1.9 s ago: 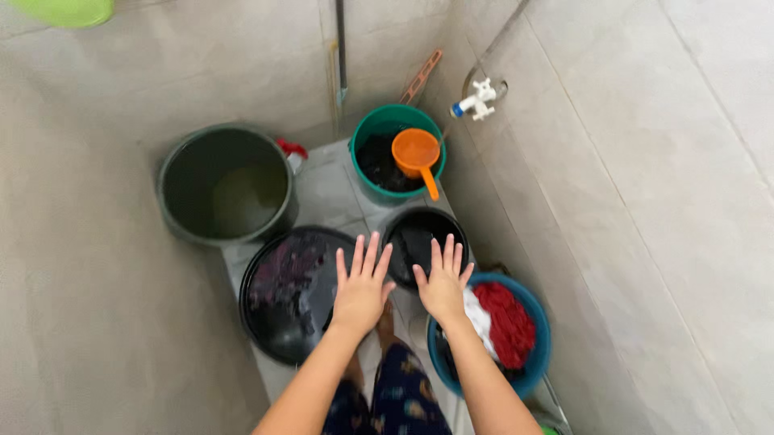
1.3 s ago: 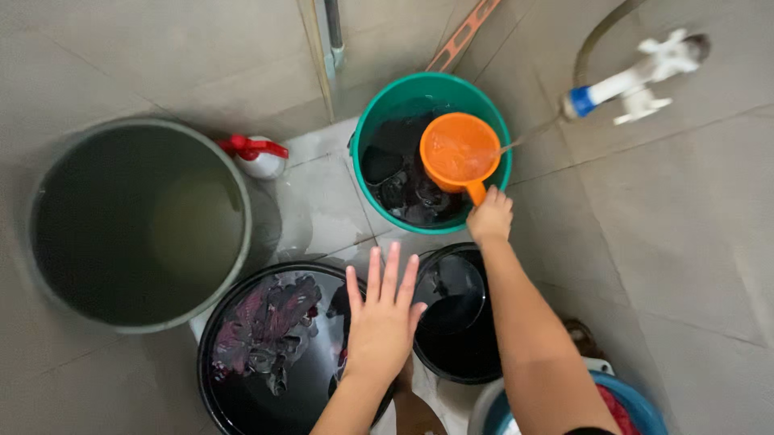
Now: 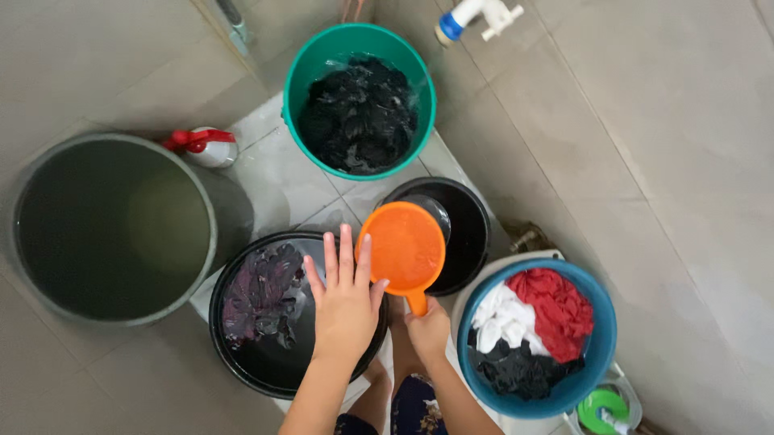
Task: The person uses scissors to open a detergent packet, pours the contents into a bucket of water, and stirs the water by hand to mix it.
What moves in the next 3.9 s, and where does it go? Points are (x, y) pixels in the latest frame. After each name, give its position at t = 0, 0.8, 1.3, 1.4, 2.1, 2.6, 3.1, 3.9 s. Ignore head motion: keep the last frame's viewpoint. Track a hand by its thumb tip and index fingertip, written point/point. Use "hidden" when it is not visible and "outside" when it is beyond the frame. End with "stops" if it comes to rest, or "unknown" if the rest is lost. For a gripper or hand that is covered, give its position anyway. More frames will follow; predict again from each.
orange plastic water dipper: (402, 249) (399, 274) (414, 221) (410, 176) (402, 105) stops
left hand: (383, 280)/(364, 236) (400, 310)/(382, 266) (403, 283)/(380, 239) (398, 270)/(375, 227) (376, 238)/(353, 201) (384, 246)/(359, 205) (397, 309)/(372, 258) outside
right hand: (414, 311)/(420, 298) (420, 342)/(413, 330) (437, 297)/(431, 286) (434, 251)/(435, 235) (408, 161)/(431, 145) (412, 158)/(441, 133) (470, 280)/(506, 246) outside

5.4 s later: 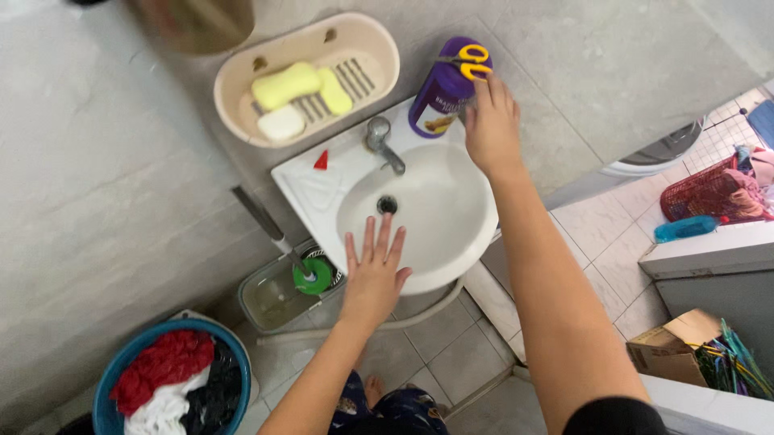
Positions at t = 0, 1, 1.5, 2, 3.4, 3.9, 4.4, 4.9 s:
yellow-handled scissors: (469, 62) (591, 208) (723, 284) (748, 219) (714, 70) (701, 35) outside (722, 72)
strip of teal Del sachets: hidden hidden hidden hidden (690, 33) (686, 32) outside (655, 75)
left hand: (410, 271)/(401, 227) (507, 267)/(514, 226) (716, 290)/(704, 274) (741, 224)/(726, 222) (744, 74)/(733, 66) (724, 62)/(711, 56) (691, 39)/(681, 48) (638, 87)/(619, 96)
right hand: (470, 112)/(475, 79) (602, 208)/(609, 198) (731, 271)/(725, 262) (749, 239)/(754, 227) (701, 74)/(703, 71) (692, 36)/(703, 26) outside (708, 83)/(711, 68)

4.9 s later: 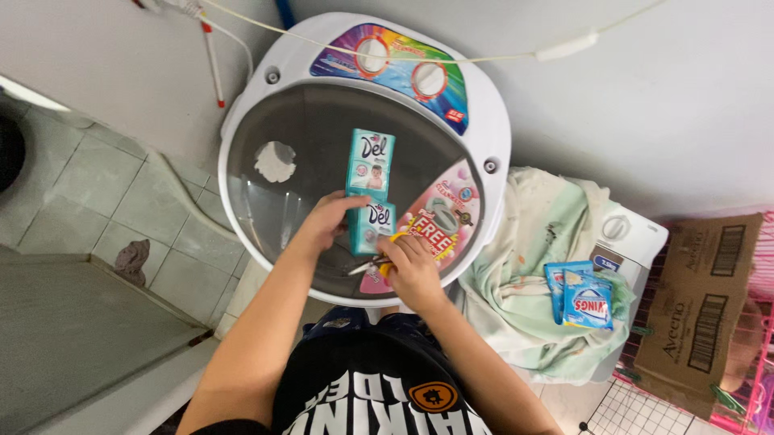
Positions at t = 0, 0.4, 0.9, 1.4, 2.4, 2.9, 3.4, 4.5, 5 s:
yellow-handled scissors: (382, 257) (464, 210) (455, 243) (471, 266) (377, 257) (369, 251) (369, 246) stops
strip of teal Del sachets: (370, 199) (389, 180) (392, 175) (427, 175) (375, 187) (373, 192) stops
left hand: (365, 200)/(364, 198) (362, 204)/(360, 203) (429, 193)/(395, 189) (473, 189)/(466, 180) (343, 201)/(350, 197) (339, 209)/(356, 206) (339, 213)/(356, 214) (337, 211)/(354, 210) (339, 214)/(356, 220)
right hand: (388, 265)/(382, 242) (459, 208)/(468, 189) (436, 243)/(455, 227) (462, 250)/(484, 255) (369, 253)/(368, 263) (363, 244)/(360, 253) (361, 237)/(359, 248) (355, 238)/(365, 253) (355, 230)/(362, 247)

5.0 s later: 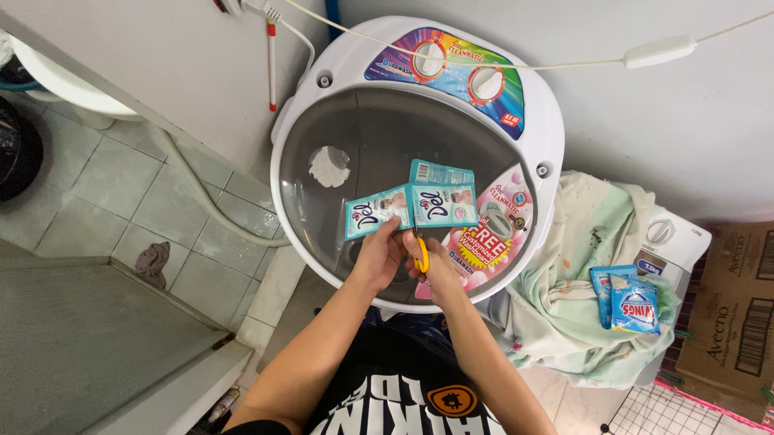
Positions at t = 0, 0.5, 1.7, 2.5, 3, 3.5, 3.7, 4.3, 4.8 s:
left hand: (393, 220)/(409, 226) (392, 220)/(406, 221) (395, 225)/(408, 228) (397, 229)/(405, 227) (398, 230)/(408, 229) (385, 220)/(395, 220) (385, 221)/(396, 226) (424, 255)/(424, 236) (400, 201)/(396, 193)
right hand: (411, 236)/(413, 253) (406, 239)/(411, 254) (413, 227)/(413, 244) (415, 222)/(410, 245) (414, 221)/(408, 242) (409, 237)/(399, 244) (415, 255)/(405, 258) (413, 267)/(418, 248) (431, 250)/(424, 252)

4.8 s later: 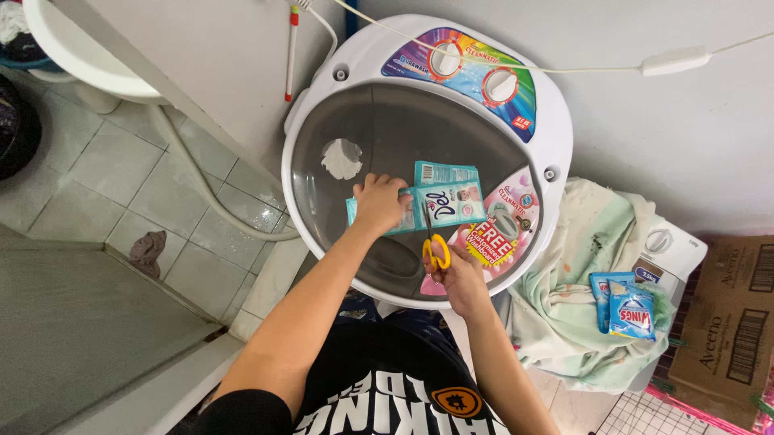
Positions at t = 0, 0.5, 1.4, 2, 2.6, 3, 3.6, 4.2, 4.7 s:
yellow-handled scissors: (434, 244) (435, 242) (433, 227) (429, 231) (409, 212) (376, 204) (291, 223) (90, 250) (100, 243)
strip of teal Del sachets: (433, 199) (435, 201) (439, 200) (450, 189) (450, 189) (450, 189) (450, 189) (450, 189) hidden
single teal Del sachet: hidden hidden hidden (393, 228) (387, 202) (357, 227) (245, 249) (99, 311) (13, 283)
left hand: (409, 198)/(404, 189) (410, 197)/(406, 190) (412, 206)/(397, 184) (413, 205)/(398, 183) (390, 205)/(381, 191) (313, 236)/(314, 225) (239, 260)/(233, 255) (91, 291)/(100, 285) outside/(9, 263)
right hand: (438, 246)/(431, 248) (434, 238)/(429, 249) (431, 220)/(426, 232) (424, 220)/(425, 232) (397, 219)/(412, 203) (360, 224)/(368, 202) (284, 233)/(288, 211) (80, 275)/(84, 251) (89, 261)/(102, 244)

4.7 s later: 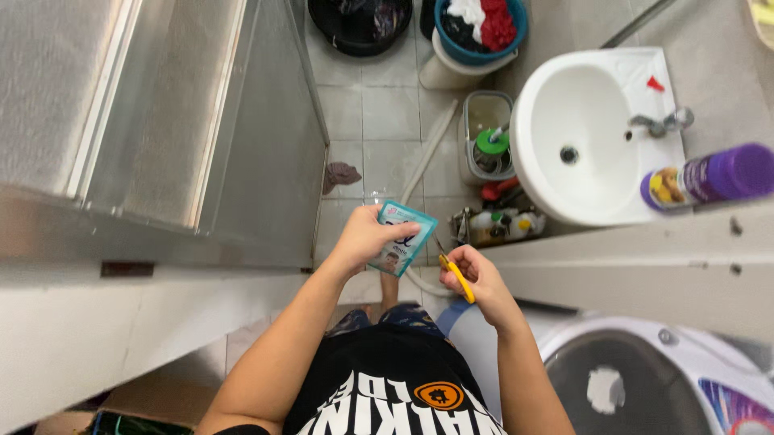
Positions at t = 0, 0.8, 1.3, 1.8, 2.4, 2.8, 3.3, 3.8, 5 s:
yellow-handled scissors: (455, 272) (472, 185) (471, 105) (478, 46) outside outside (600, 90) (633, 130) (657, 65)
single teal Del sachet: (400, 239) (432, 154) (445, 78) (460, 25) outside outside outside outside outside
left hand: (415, 228)/(409, 224) (445, 145)/(439, 147) (458, 72)/(454, 75) (468, 20)/(463, 26) outside outside outside outside outside
right hand: (443, 278)/(447, 265) (459, 194)/(469, 188) (456, 117)/(470, 113) (464, 51)/(472, 56) (501, 6)/(507, 8) (510, 5)/(522, 2) (590, 94)/(596, 101) (626, 132)/(643, 135) (635, 65)/(638, 53)

